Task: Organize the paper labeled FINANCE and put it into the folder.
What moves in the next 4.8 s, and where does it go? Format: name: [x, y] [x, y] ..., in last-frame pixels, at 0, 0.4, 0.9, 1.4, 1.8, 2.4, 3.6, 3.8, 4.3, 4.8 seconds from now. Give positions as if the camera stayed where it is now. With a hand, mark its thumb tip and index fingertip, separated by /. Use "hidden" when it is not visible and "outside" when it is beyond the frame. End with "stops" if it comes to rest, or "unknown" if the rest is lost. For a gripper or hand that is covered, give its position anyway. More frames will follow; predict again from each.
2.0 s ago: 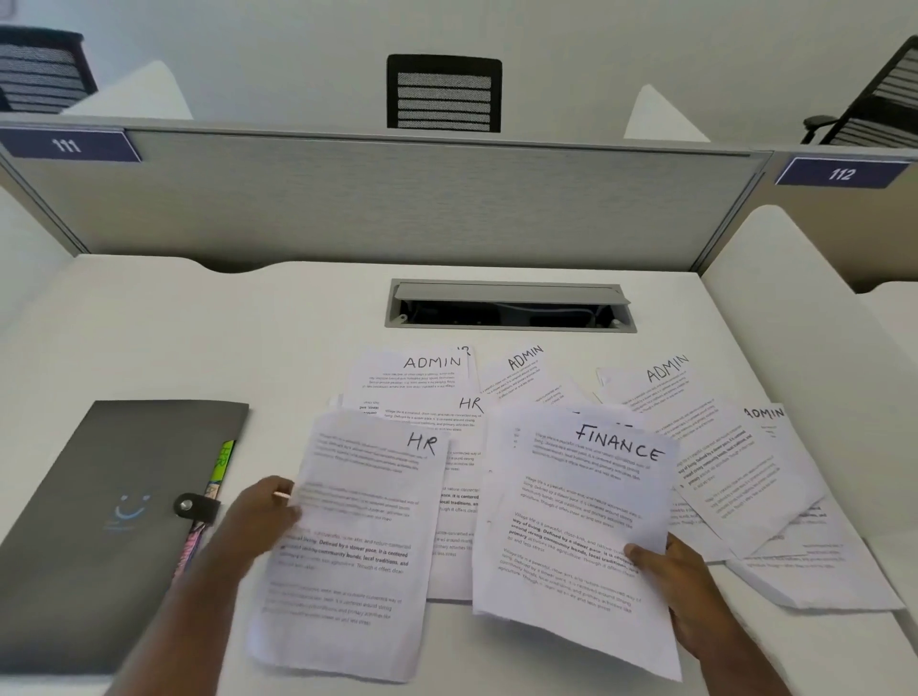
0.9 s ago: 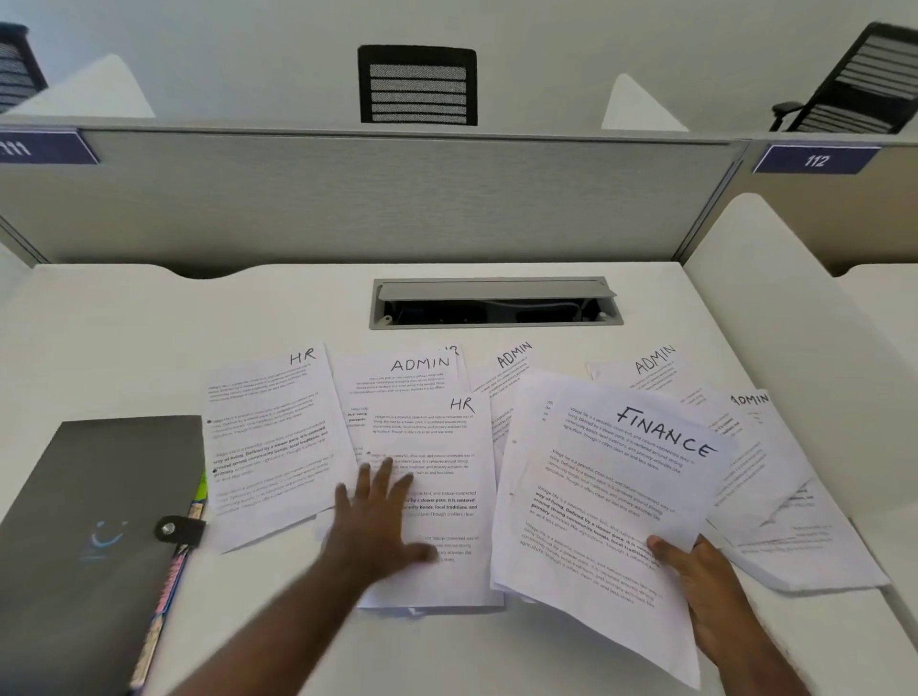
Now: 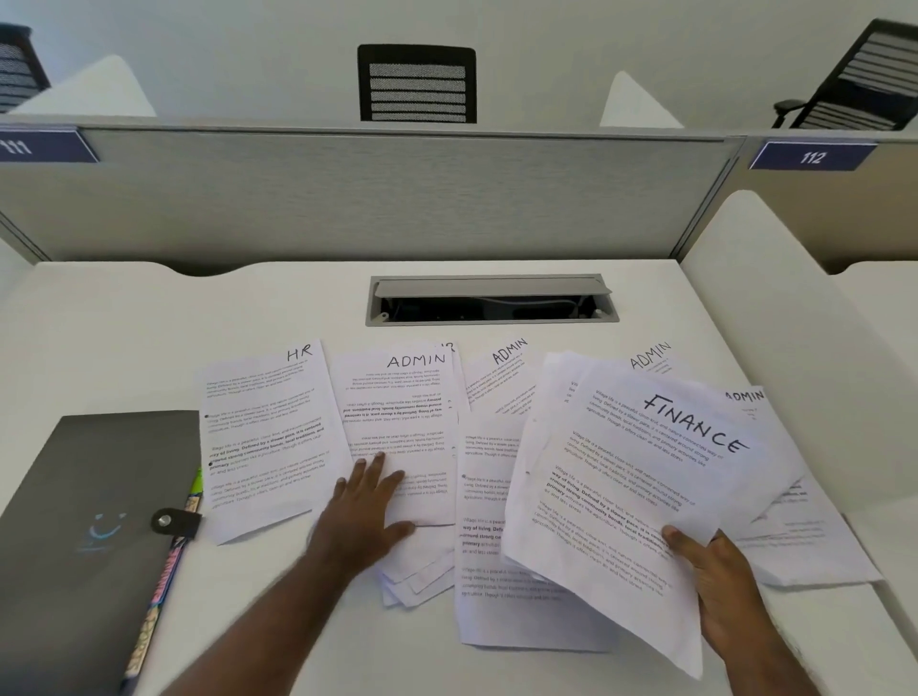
stack of FINANCE papers: [627, 505] [619, 496] [620, 499] [641, 501] [736, 480] [724, 471] [607, 482] [589, 477] stops
sheet labeled ADMIN: [402, 435] [399, 420] [389, 385] [411, 329] [518, 414] [487, 349] [308, 386] stops
sheet labeled HR: [453, 362] [446, 363] [422, 346] [458, 341] [499, 362] [458, 418] stops
sheet labeled SPORTS: [419, 552] [419, 552] [419, 552] [419, 552] [419, 552] [419, 552] [400, 480] [403, 481] [400, 479] [365, 509]
left hand: [411, 518]/[398, 466] [383, 520]/[393, 485] [353, 426]/[353, 418] [408, 400]/[416, 385] [505, 479]/[516, 461] [416, 359]/[432, 333] [398, 509]/[345, 513] [411, 512]/[345, 507] [364, 507]/[364, 507] [296, 556]/[307, 548]
right hand: [663, 528]/[666, 500] [654, 521]/[659, 496] [658, 525]/[667, 496] [680, 525]/[686, 502] [760, 525]/[770, 503] [739, 515]/[755, 491] [637, 507]/[650, 480] [623, 503]/[635, 479] [625, 508]/[629, 490] [623, 498]/[630, 483]

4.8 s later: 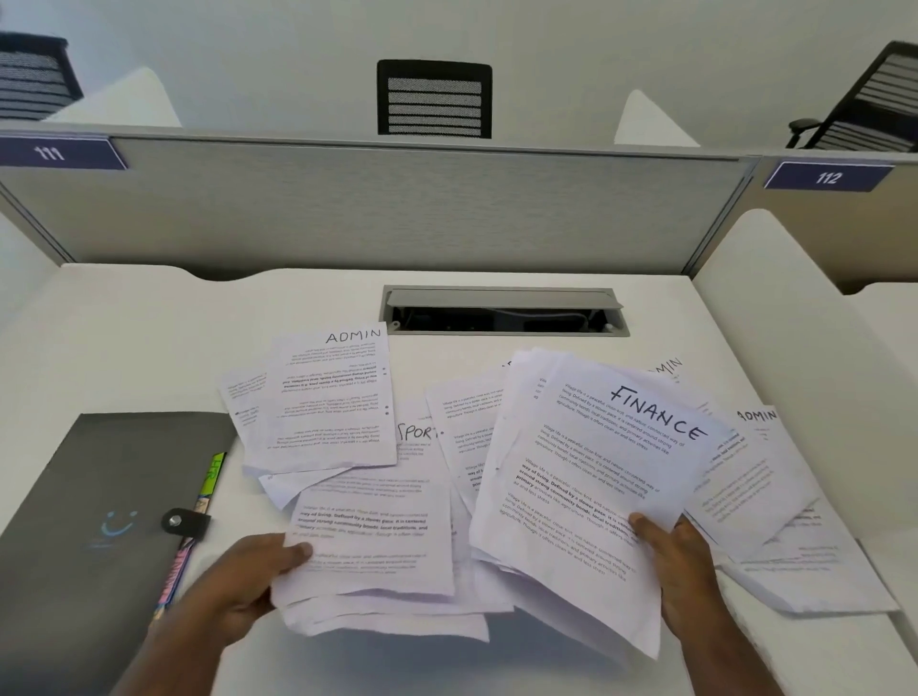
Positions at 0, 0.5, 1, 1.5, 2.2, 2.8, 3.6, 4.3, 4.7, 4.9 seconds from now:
stack of FINANCE papers: [595, 491] [599, 487] [610, 486] [623, 491] [618, 493] [617, 482] [576, 490] [496, 496] [492, 521] [469, 469]
sheet labeled SPORTS: [373, 517] [266, 573] [348, 433] [374, 454] [305, 451] [297, 452] stops
sheet labeled FINANCE: [430, 603] [411, 622] [439, 528] [458, 488] [428, 476] [428, 459] [505, 433] [488, 482] [489, 518] [461, 469]
sheet labeled SPORTS: [402, 626] [370, 622] [326, 616] [428, 571] stops
left hand: [303, 561]/[314, 554] [159, 578]/[169, 572] [279, 477]/[295, 475] [312, 467]/[319, 465] [357, 491]/[344, 452] [442, 529]/[454, 502] [488, 546]/[528, 515] [421, 447]/[429, 448] [449, 499]/[450, 479] [430, 466]/[427, 444]
right hand: [632, 515]/[638, 500] [631, 513]/[641, 495] [641, 512]/[657, 487] [655, 518]/[666, 494] [646, 521]/[654, 501] [648, 513]/[655, 487] [565, 501]/[568, 476] [556, 485]/[545, 463] [527, 485]/[527, 475] [554, 483]/[542, 467]

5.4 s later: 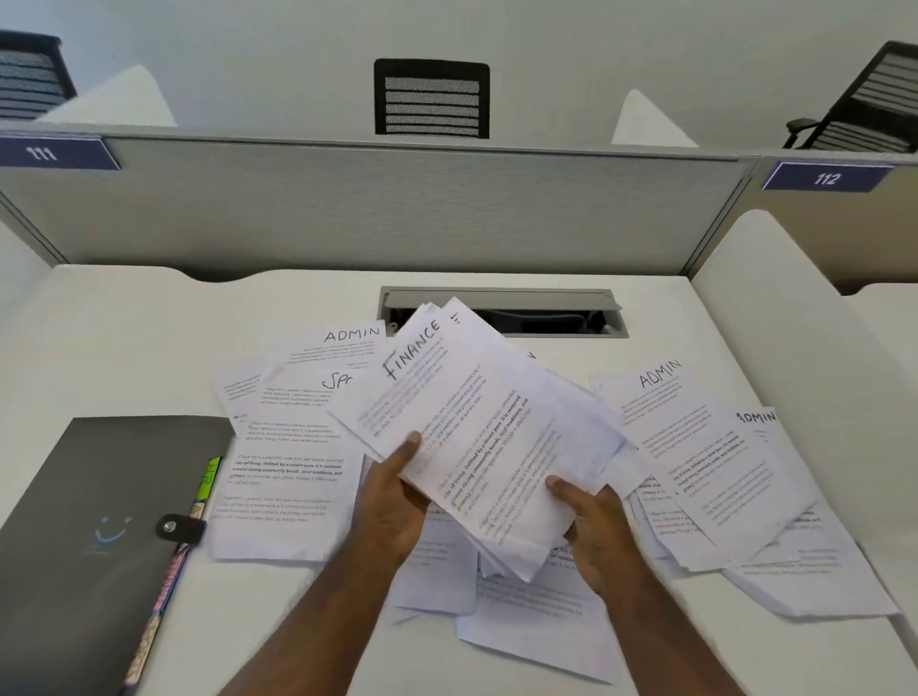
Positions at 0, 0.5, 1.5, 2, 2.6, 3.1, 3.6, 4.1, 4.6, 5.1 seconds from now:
stack of FINANCE papers: [485, 438] [501, 446] [487, 445] [432, 502] [382, 485] [319, 540] [283, 527] [267, 527] [265, 528] [221, 528]
grey folder with blue dividers: [97, 545] [97, 545] [97, 545] [97, 545] [97, 545] [91, 548] [73, 547] [54, 541] [57, 536] [48, 520]
sheet labeled FINANCE: [480, 442] [501, 450] [487, 448] [434, 501] [383, 485] [320, 540] [284, 527] [269, 527] [266, 528] [223, 527]
left hand: [410, 434]/[413, 416] [411, 430]/[408, 396] [403, 418]/[402, 421] [375, 424]/[364, 430] [127, 532]/[119, 518] [165, 582]/[137, 550] [58, 550]/[97, 494] [27, 563]/[41, 492] [109, 552]/[40, 511] [37, 555]/[44, 477]
right hand: [551, 484]/[557, 454] [578, 476]/[586, 443] [576, 466]/[580, 454] [517, 470]/[517, 422] [429, 512]/[424, 493] [373, 556]/[369, 533] [339, 551]/[336, 532] [327, 550]/[323, 531] [324, 550]/[321, 532] [288, 541]/[281, 523]

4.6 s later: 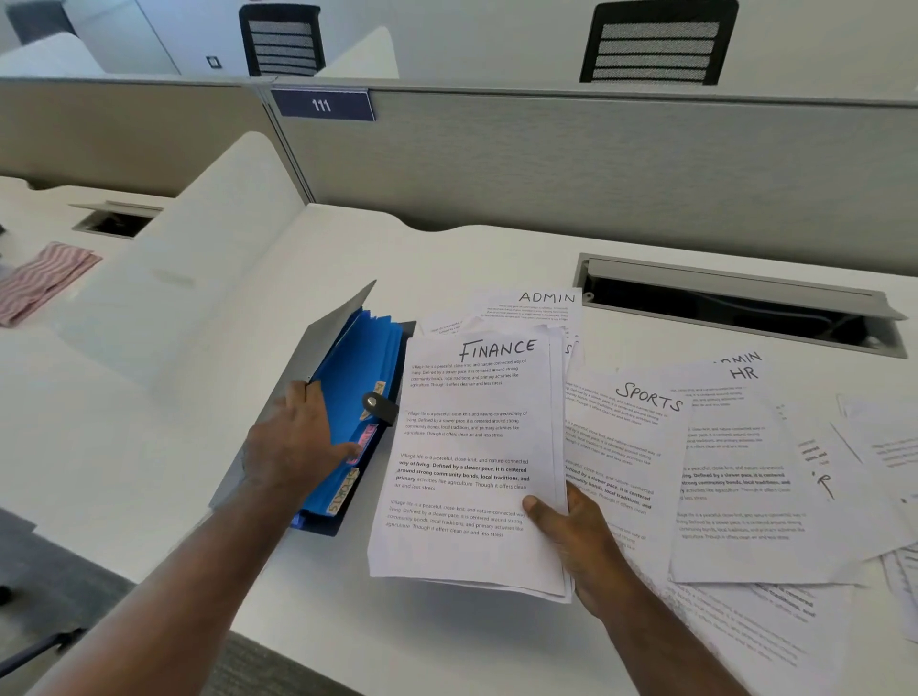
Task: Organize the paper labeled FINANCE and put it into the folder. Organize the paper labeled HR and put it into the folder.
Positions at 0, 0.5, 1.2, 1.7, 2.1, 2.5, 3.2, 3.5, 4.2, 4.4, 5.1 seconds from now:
stack of FINANCE papers: [473, 462] [443, 451] [377, 417] [361, 425] [354, 423] [360, 400] hidden hidden hidden hidden hidden
grey folder with blue dividers: [316, 420] [311, 405] [295, 405] [297, 411] [298, 412] [299, 404] [308, 422] [328, 424] [440, 449] stops
sheet labeled HR: [746, 474] [746, 474] [746, 474] [746, 474] [746, 474] [746, 474] [746, 474] [746, 474] [743, 487] [746, 487] outside
sheet labeled FINANCE: [473, 462] [443, 451] [377, 417] [361, 425] [354, 423] [360, 400] hidden hidden hidden hidden hidden
sheet labeled SPORTS: [624, 466] [624, 466] [624, 466] [624, 466] [624, 466] [624, 466] [624, 466] [624, 466] [613, 480] [621, 478] [649, 483]
left hand: [351, 444]/[312, 397] [308, 431]/[317, 372] [312, 432]/[332, 377] [320, 427]/[333, 388] [318, 434]/[333, 399] [319, 445]/[344, 413] [357, 479]/[368, 478] [369, 456]/[380, 434] [623, 601]/[630, 513] [632, 583]/[635, 516] [654, 585]/[655, 528]
right hand: [524, 499]/[523, 481] [498, 481]/[493, 463] [409, 443]/[418, 413] [373, 439]/[386, 420] [371, 434]/[365, 430] [345, 443]/[355, 439] [405, 474]/[410, 434] [506, 472]/[492, 446] [790, 541]/[845, 513] [791, 542]/[842, 514] outside

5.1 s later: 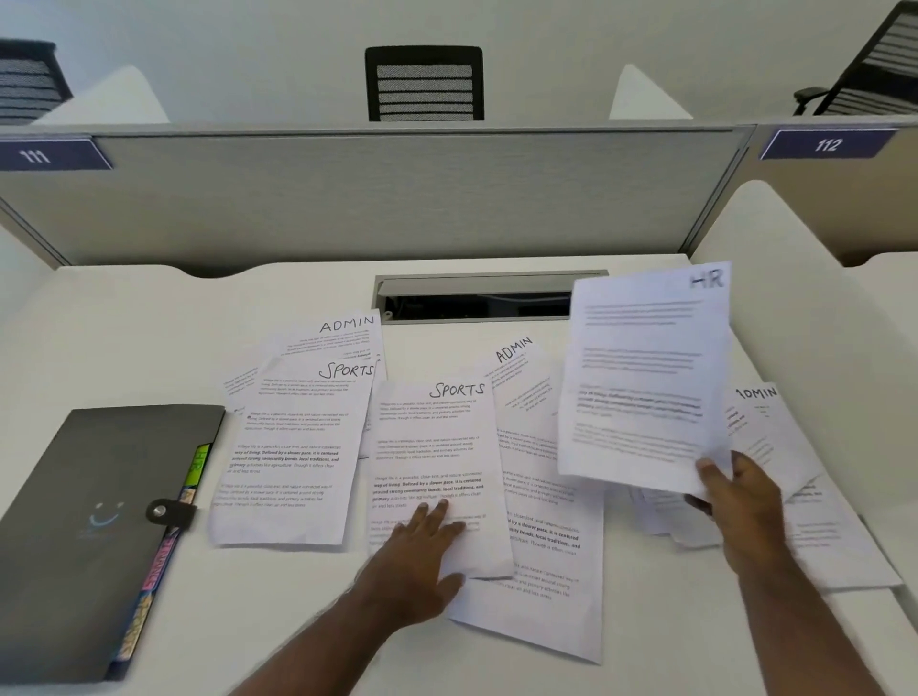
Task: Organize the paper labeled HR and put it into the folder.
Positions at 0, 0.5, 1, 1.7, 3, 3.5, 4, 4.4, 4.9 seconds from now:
sheet labeled HR: [545, 538] [545, 538] [541, 524] [601, 507] [522, 488] [497, 475] [485, 464] [464, 464] [465, 464]
sheet labeled HR: [645, 380] [512, 417] [429, 473] [431, 472] hidden hidden hidden hidden hidden
sheet labeled SPORTS: [438, 476] [408, 436] [408, 436] [408, 436] [408, 436] [408, 436] hidden hidden hidden
sheet labeled ADMIN: [760, 445] [760, 445] [760, 445] [760, 445] [760, 445] [716, 426] [682, 410] [692, 506] [692, 506]
left hand: [460, 568]/[460, 514] [424, 460]/[435, 453] [385, 499]/[388, 473] [384, 498]/[387, 471] [474, 503]/[474, 474] [452, 495]/[454, 462] [438, 484]/[440, 451] [418, 485]/[420, 448] [418, 486]/[418, 450]
right hand: [700, 463]/[701, 449] [574, 490]/[571, 477] [544, 540]/[609, 499] [655, 504]/[658, 501] [623, 456]/[626, 443] [674, 507]/[688, 478] [625, 478]/[630, 447] [646, 480]/[660, 457] [741, 507]/[777, 503]

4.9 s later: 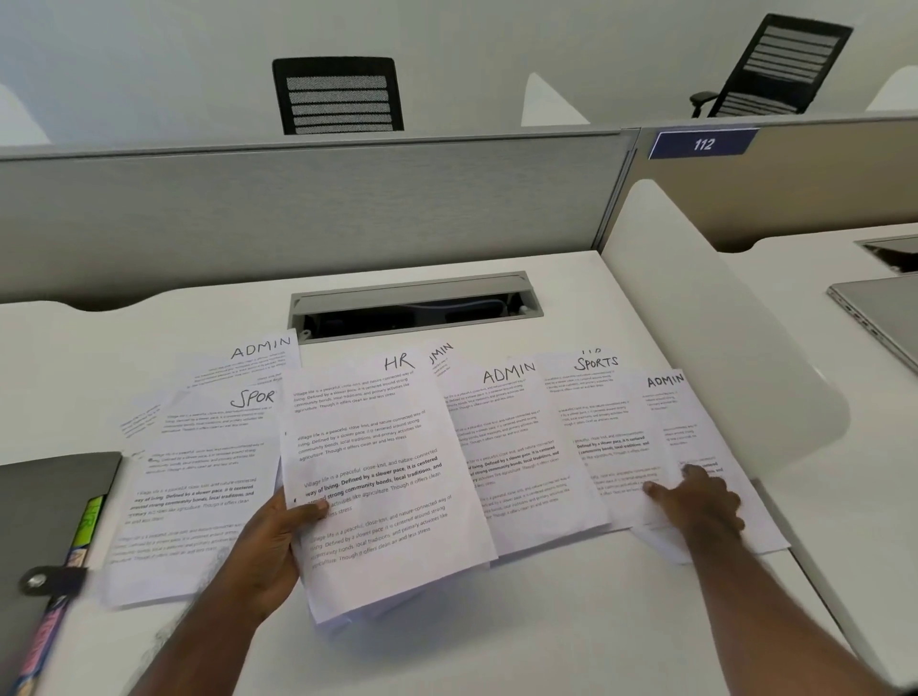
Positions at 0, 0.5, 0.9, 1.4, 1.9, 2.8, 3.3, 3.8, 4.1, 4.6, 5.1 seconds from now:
sheet labeled HR: [382, 481] [392, 478] [390, 456] [385, 465] [391, 463] [385, 469] [388, 483] [388, 484] [389, 487] [409, 501] hidden
sheet labeled SPORTS: [614, 438] [674, 368] [532, 405] [504, 435] stops
sheet labeled HR: [590, 352] [590, 352] [590, 352] [590, 352] [572, 416] [577, 418] [594, 421] [598, 429] [622, 422] [574, 359] [416, 502]
sheet labeled ADMIN: [706, 459] [706, 459] [706, 459] [706, 459] [706, 459] [670, 455] [661, 440] [652, 413] stops
left hand: [331, 511]/[334, 473] [341, 509]/[346, 478] [338, 496]/[344, 462] [334, 500]/[338, 467] [337, 498]/[340, 464] [332, 504]/[336, 469] [335, 515]/[323, 461] [335, 518]/[337, 481] [338, 519]/[343, 486] [362, 526]/[366, 495] [356, 497]/[372, 482]
right hand: [654, 486]/[686, 477] [732, 436]/[732, 438] [602, 445]/[602, 447] [609, 479]/[627, 459] [601, 500]/[590, 446] [615, 491]/[607, 494] [612, 480]/[593, 480] [646, 466]/[630, 454] [685, 443]/[672, 433] [616, 407]/[605, 395] [434, 559]/[413, 550]

